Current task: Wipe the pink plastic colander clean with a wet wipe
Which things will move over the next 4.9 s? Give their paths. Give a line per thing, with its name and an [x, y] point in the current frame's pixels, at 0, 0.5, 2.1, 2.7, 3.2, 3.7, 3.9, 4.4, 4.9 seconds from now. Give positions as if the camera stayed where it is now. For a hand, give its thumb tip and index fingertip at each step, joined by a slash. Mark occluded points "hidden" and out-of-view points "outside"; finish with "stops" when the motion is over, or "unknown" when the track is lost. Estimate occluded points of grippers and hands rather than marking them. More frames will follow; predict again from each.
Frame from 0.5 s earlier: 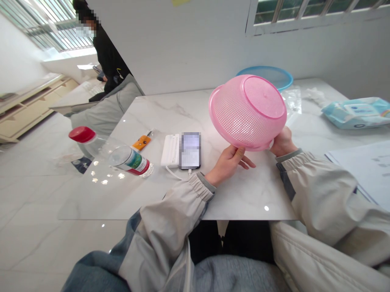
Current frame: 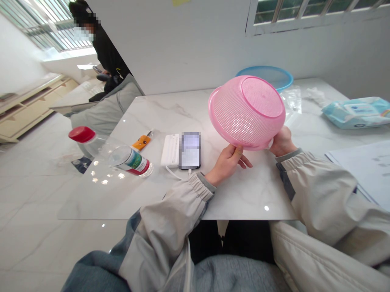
left hand: [245, 142]/[247, 149] [223, 133]/[231, 146] [247, 140]/[243, 149] [250, 144]/[251, 145] [241, 138]/[240, 145] [245, 143]/[250, 146] [257, 152]/[258, 153] [252, 147]/[250, 149] [253, 148]/[252, 150]

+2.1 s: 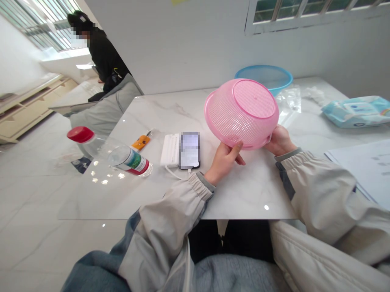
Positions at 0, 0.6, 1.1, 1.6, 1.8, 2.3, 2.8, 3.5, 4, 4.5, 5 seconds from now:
pink plastic colander: [242, 114] [245, 114] [247, 112] [252, 110] [252, 111] [246, 113] stops
left hand: [246, 140]/[243, 148] [250, 143]/[250, 145] [241, 137]/[240, 145] [244, 142]/[250, 145] [257, 152]/[257, 152] [252, 146]/[250, 148] stops

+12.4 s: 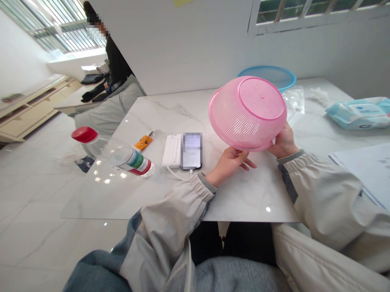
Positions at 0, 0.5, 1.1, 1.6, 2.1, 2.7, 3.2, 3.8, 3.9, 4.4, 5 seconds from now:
right hand: [274, 115]/[267, 111] [273, 115]/[268, 112] [273, 116]/[271, 115] [282, 108]/[273, 108] [289, 105]/[276, 105] stops

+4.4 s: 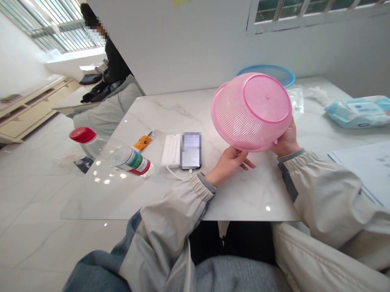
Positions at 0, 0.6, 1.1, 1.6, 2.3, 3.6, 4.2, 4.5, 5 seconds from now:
pink plastic colander: [252, 112] [252, 111] [264, 87] [251, 97] [250, 110] [245, 113] [256, 105] [257, 105] [254, 107]
white wet wipe: hidden hidden [290, 122] [249, 130] [229, 134] [232, 137] [232, 122] [233, 123] [232, 125]
left hand: [255, 148]/[251, 151] [252, 146]/[248, 149] [240, 142]/[244, 144] [252, 145]/[259, 139] [232, 133]/[242, 143] [236, 134]/[238, 142] [234, 135]/[227, 143] [227, 135]/[222, 142] [216, 134]/[208, 134]
right hand: [286, 105]/[276, 106] [288, 104]/[275, 105] [272, 118]/[279, 131] [246, 135]/[251, 135] [232, 154]/[223, 146] [265, 124]/[265, 115] [272, 121]/[275, 114] stops

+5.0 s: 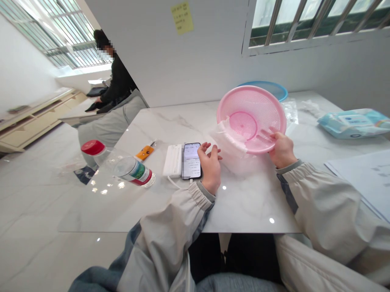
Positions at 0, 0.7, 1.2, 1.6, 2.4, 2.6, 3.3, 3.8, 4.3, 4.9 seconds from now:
pink plastic colander: [251, 119] [241, 122] [247, 121] [255, 115] [255, 113] [253, 116] [257, 116] [265, 109] [256, 118] [255, 118]
white wet wipe: [231, 136] [218, 145] [224, 148] [226, 141] [228, 139] [229, 144] [228, 144] [234, 134] [231, 145] [232, 148]
left hand: [216, 145]/[209, 145] [224, 149]/[217, 142] [230, 154]/[226, 145] [237, 150]/[236, 148] [235, 149]/[234, 157] [237, 152]/[240, 164] [242, 155]/[245, 165] [234, 147]/[228, 150] [233, 151]/[238, 165] [241, 158]/[245, 160]
right hand: [268, 132]/[270, 128] [257, 139]/[260, 121] [261, 132]/[263, 120] [268, 131]/[270, 119] [269, 130]/[271, 119] [268, 129]/[270, 119] [268, 131]/[271, 119] [276, 128]/[280, 119] [271, 128]/[273, 118] [264, 131]/[267, 120]

